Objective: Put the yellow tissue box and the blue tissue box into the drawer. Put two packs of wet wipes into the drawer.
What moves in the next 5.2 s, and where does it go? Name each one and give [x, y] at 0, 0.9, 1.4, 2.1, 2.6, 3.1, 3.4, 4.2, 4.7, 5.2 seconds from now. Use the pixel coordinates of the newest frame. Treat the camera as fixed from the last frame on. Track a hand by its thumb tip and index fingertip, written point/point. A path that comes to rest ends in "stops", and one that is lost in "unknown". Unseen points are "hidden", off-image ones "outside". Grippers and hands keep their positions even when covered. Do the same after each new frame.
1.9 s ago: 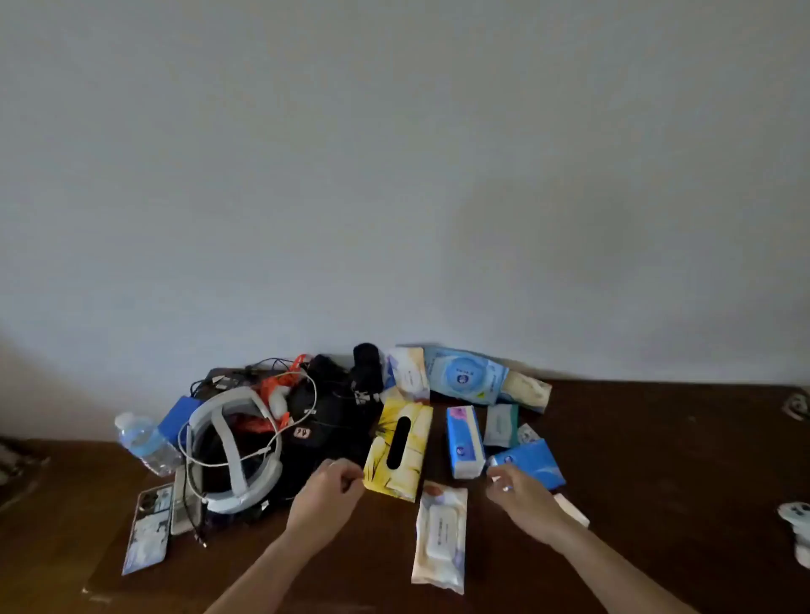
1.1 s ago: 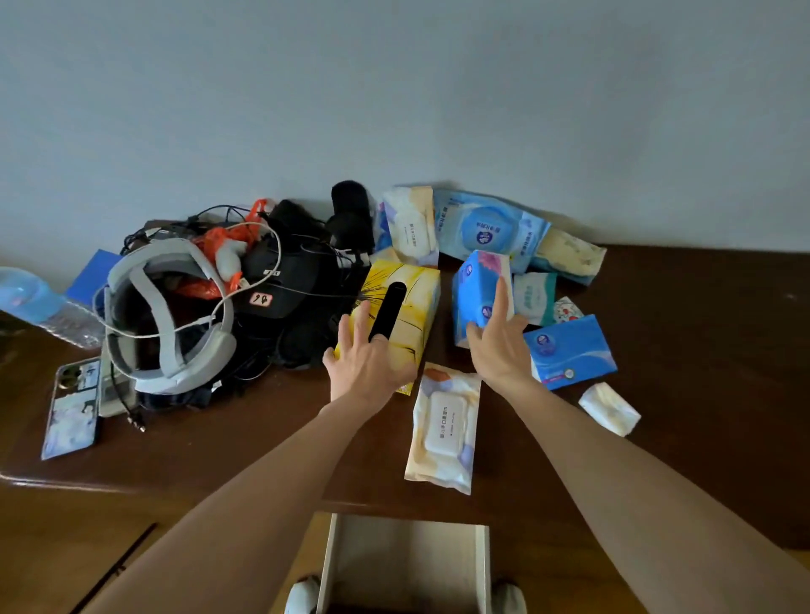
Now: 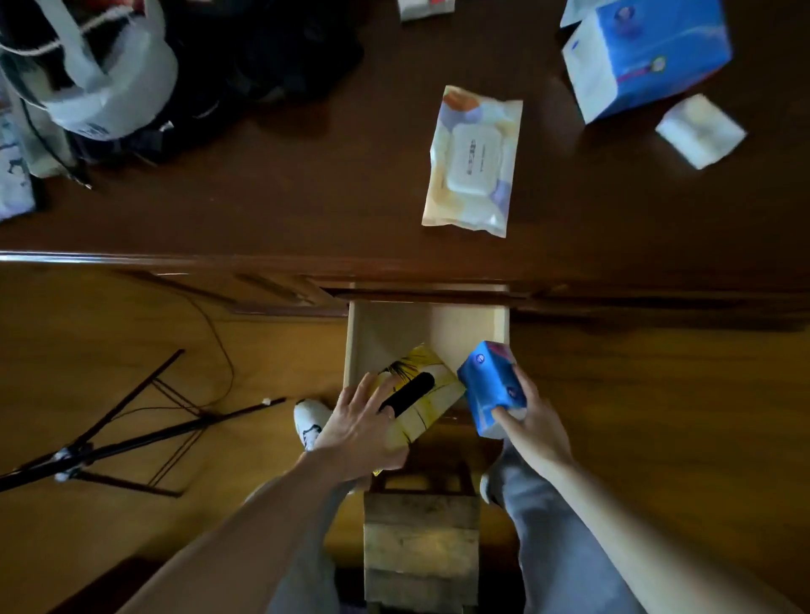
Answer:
yellow tissue box: [415, 396] [405, 389] [404, 378] [395, 378] [393, 399] [396, 402] [396, 402] [396, 402] [391, 397] [388, 393]
blue tissue pack: [494, 387] [452, 370] [463, 354] [455, 356] [457, 357] [426, 364] [438, 370] [457, 380] [441, 388] [442, 389]
left hand: [405, 455]/[382, 424] [400, 398]/[389, 367] [388, 389]/[388, 360] [400, 391]/[418, 341] [416, 386]/[402, 360] [432, 345]/[414, 326] [436, 356]/[435, 340] [414, 359]/[411, 344] [411, 373]/[409, 360] [395, 317]/[402, 301]
right hand: [494, 405]/[513, 366] [456, 375]/[461, 344] [466, 365]/[476, 336] [454, 372]/[462, 342] [456, 371]/[465, 341] [420, 388]/[436, 348] [451, 355]/[453, 344] [453, 367]/[476, 353] [439, 380]/[455, 360] [479, 325]/[469, 318]

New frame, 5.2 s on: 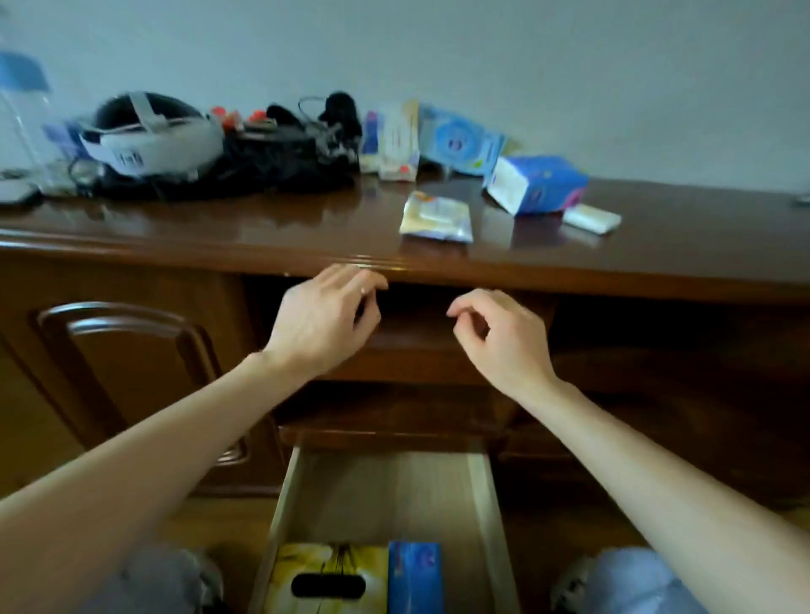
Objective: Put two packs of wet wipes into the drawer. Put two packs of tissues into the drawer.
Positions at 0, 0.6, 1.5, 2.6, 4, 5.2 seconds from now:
blue tissue pack: [537, 185] [533, 168] [510, 479] [449, 546] [439, 558] [439, 558]
cream wet wipes pack: [437, 216] [445, 206] [444, 370] [361, 514] [329, 509] hidden
left hand: [372, 295]/[380, 282] [459, 225]/[456, 206] [408, 416]/[418, 397] [362, 544]/[359, 534] [287, 505]/[285, 496] [394, 194]/[399, 190]
right hand: [464, 315]/[452, 310] [512, 191]/[536, 171] [547, 483]/[541, 477] [462, 581]/[453, 511] [353, 512]/[336, 497] [477, 218]/[473, 194]

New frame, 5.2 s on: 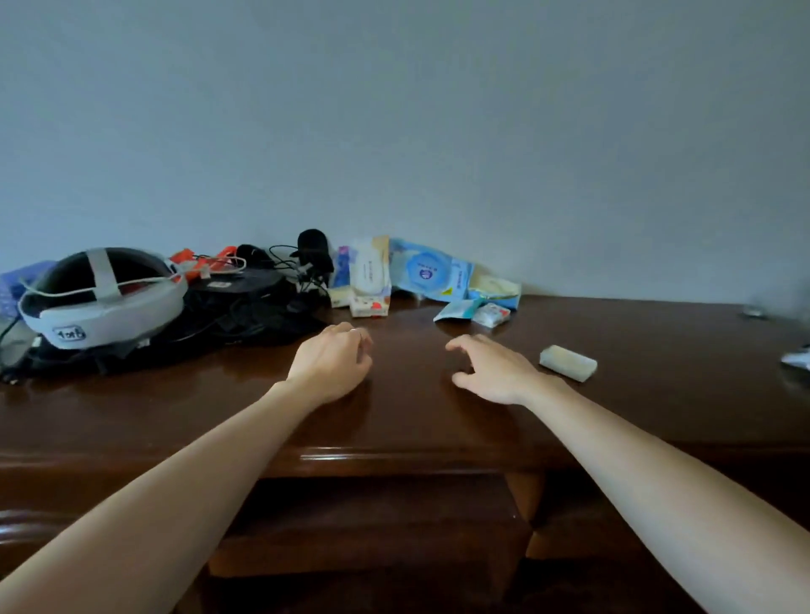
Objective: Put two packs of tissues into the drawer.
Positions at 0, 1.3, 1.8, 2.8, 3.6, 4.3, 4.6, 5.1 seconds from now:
cream wet wipes pack: [368, 267] [392, 242] [324, 321] outside outside outside outside outside
light blue wet wipes pack: [429, 272] [427, 226] [378, 323] outside outside outside outside outside
left hand: [364, 354]/[370, 347] [413, 295]/[403, 287] [361, 395]/[361, 370] outside outside outside outside outside
right hand: [452, 375]/[447, 345] [434, 286]/[444, 248] [397, 382]/[395, 338] outside outside outside outside outside

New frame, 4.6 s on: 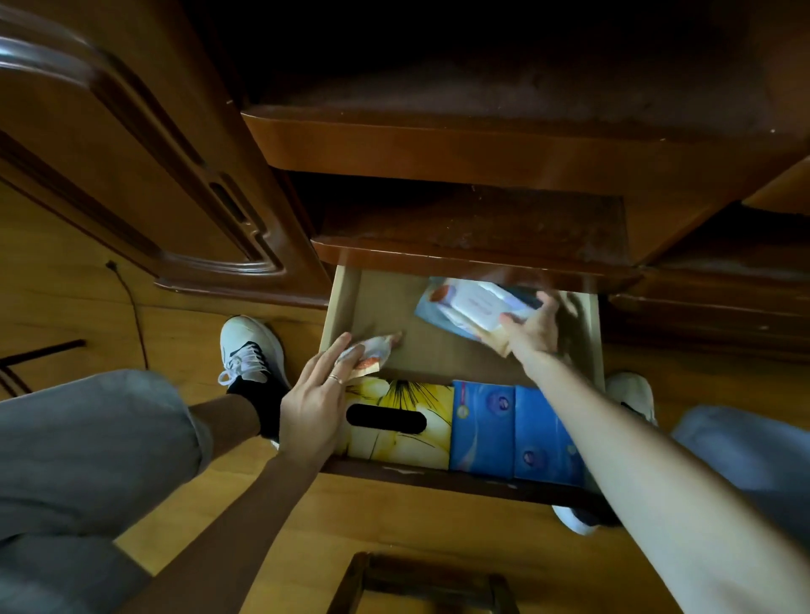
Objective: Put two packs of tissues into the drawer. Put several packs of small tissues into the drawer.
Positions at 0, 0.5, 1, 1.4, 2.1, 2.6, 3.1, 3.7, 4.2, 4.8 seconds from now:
cream wet wipes pack: [481, 310] [449, 310] [403, 353] [410, 349] [408, 363] [408, 363] hidden hidden hidden hidden
cream wet wipes pack: [367, 356] [366, 357] [356, 340] [384, 328] [403, 340] [420, 326] [406, 344] [386, 349] [409, 362] [409, 362]
light blue wet wipes pack: [443, 314] [423, 315] [381, 321] [427, 332] stops
left hand: [339, 381]/[356, 345] [325, 373]/[337, 348] [303, 355]/[313, 331] [327, 333]/[338, 319] [353, 334]/[378, 337] [359, 354]/[358, 317] [363, 377]/[372, 355] [344, 370]/[344, 332] [359, 325]/[360, 287] outside
right hand: [505, 313]/[538, 295] [458, 334]/[477, 299] [409, 348]/[423, 322] [466, 345]/[456, 346] [430, 324]/[423, 346] [448, 337]/[443, 335] [426, 353]/[466, 355] [387, 358]/[388, 326] [430, 324]/[423, 291] outside

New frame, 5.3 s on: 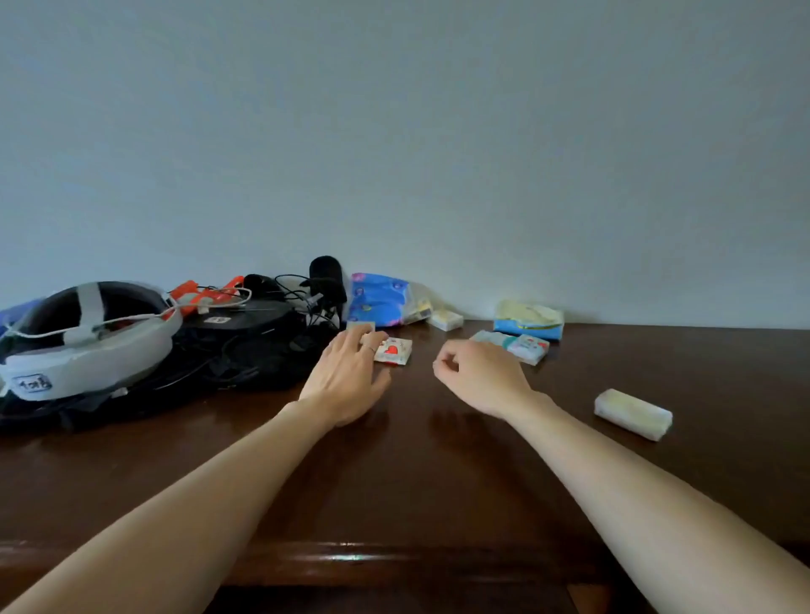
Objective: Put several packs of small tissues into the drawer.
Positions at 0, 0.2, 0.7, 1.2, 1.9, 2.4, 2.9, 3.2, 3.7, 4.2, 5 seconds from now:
small tissue pack with red print: [394, 351] [394, 351] [397, 346] [397, 450] outside outside outside outside outside outside outside
small pale yellow tissue pack: [361, 347] [363, 340] [366, 328] [374, 416] outside outside outside outside outside outside outside
small pastel tissue pack: [418, 310] [418, 310] [415, 320] [440, 400] outside outside outside outside outside outside outside
small pastel tissue pack: [445, 320] [445, 331] [444, 366] [442, 418] outside outside outside outside outside outside outside
left hand: [388, 370]/[384, 335] [396, 363]/[394, 324] [407, 347]/[389, 348] [421, 463]/[379, 425] outside outside outside outside outside outside outside
right hand: [438, 361]/[442, 370] [420, 320]/[418, 306] [417, 326]/[420, 312] [439, 419]/[453, 397] outside outside outside outside outside outside outside

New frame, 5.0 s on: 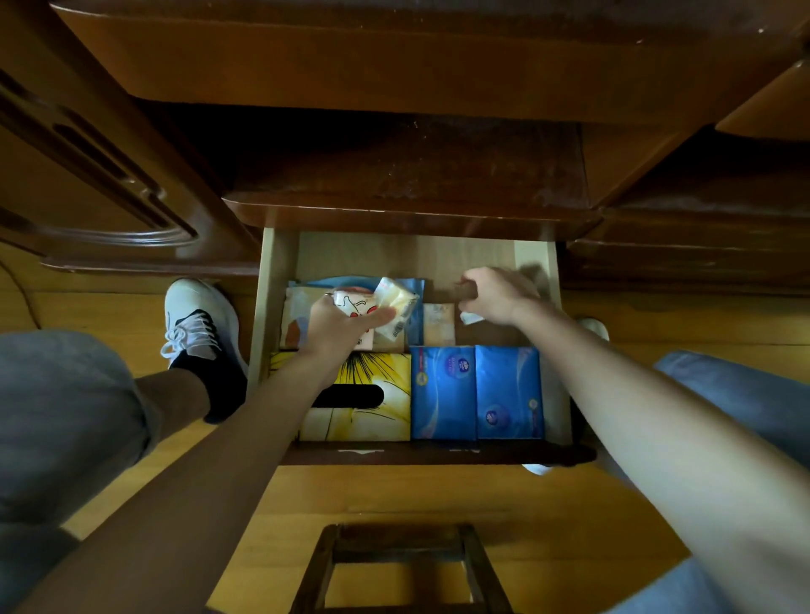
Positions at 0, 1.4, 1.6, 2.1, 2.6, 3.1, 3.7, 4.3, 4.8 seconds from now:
small tissue pack with red print: [356, 311] [406, 322] [406, 325] [427, 325] [419, 324] [426, 318] [513, 311] [511, 324] [619, 468]
small pale yellow tissue pack: [395, 305] [517, 318] [511, 329] [512, 339] stops
left hand: [393, 314]/[370, 306] [422, 305]/[412, 300] [406, 303]/[406, 300] [432, 311]/[415, 304] [421, 309]/[405, 305] [417, 311]/[407, 303] [408, 324]/[413, 325] [413, 343]/[417, 343] outside
right hand: [462, 304]/[464, 288] [516, 290]/[510, 283] [516, 317]/[524, 319] [508, 312]/[492, 279] [442, 325]/[447, 306] [441, 296]/[435, 277] [508, 292]/[512, 279] [522, 330]/[529, 324] unknown

